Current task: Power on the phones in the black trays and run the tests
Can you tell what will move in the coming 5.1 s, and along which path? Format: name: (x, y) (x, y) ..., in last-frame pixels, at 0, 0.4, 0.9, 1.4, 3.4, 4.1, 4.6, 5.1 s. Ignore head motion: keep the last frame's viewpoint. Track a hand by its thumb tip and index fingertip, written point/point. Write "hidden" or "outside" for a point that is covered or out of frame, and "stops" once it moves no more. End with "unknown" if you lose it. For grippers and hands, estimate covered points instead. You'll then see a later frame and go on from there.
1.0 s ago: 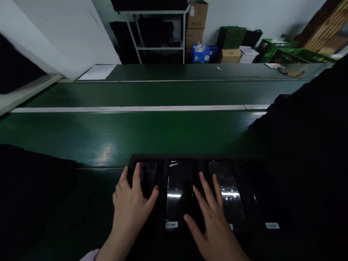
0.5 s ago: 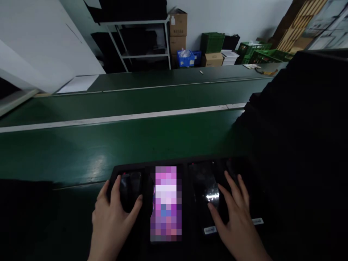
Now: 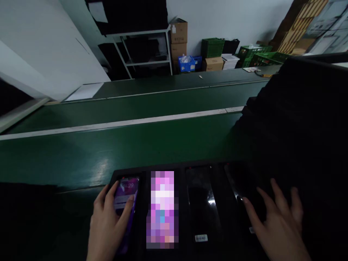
left hand: (129, 190)/(115, 183) (127, 190)/(115, 182) (124, 189)/(113, 183) (118, 197)/(105, 185) (84, 220)/(83, 192) (77, 242)/(82, 190) (73, 237)/(80, 195) (78, 227)/(79, 195)
right hand: (243, 197)/(251, 188) (250, 187)/(248, 186) (253, 196)/(246, 189) (216, 227)/(206, 225) (252, 227)/(242, 237) outside/(126, 247) (197, 215)/(189, 211) (192, 225)/(185, 231)

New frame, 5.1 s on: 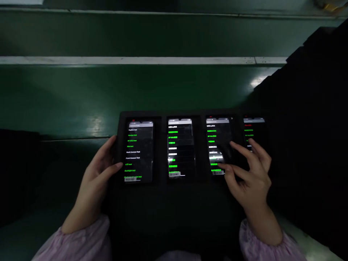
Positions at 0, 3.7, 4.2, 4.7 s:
black foam tray of four phones: hidden (189, 145) (199, 145) (199, 145)
left hand: (128, 159)/(116, 135) (82, 163)/(84, 157) (140, 141)/(108, 129) (152, 134)/(125, 111)

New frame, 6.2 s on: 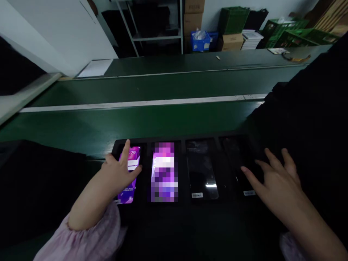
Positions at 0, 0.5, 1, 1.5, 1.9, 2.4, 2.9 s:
right hand: (242, 164)/(249, 164) (244, 169)/(242, 162) (249, 165)/(243, 160) (261, 162)/(246, 158) (258, 172)/(243, 176) (225, 181)/(214, 175) (178, 183)/(172, 173)

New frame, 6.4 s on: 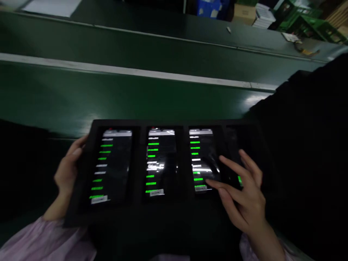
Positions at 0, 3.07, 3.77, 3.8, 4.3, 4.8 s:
black foam tray of four phones: (182, 167) outside outside outside hidden hidden
right hand: (218, 184)/(205, 182) (191, 201)/(190, 173) (158, 196)/(164, 161) (167, 193)/(171, 160) (208, 174)/(205, 156) (262, 169)/(255, 160)

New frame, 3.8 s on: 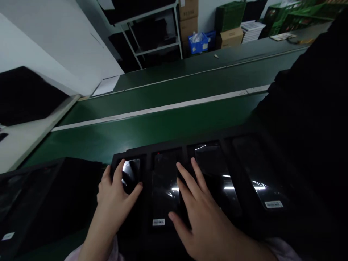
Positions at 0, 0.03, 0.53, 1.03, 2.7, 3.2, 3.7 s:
left hand: (136, 174)/(121, 160) (135, 174)/(121, 160) (137, 172)/(121, 161) (133, 167)/(114, 161) (129, 175)/(117, 165) (135, 165)/(130, 150) (121, 176)/(116, 145)
right hand: (172, 206)/(176, 175) (178, 202)/(181, 174) (212, 182)/(212, 167) (269, 170)/(267, 163) (296, 184)/(278, 182) (236, 184)/(223, 176) (176, 185)/(170, 171)

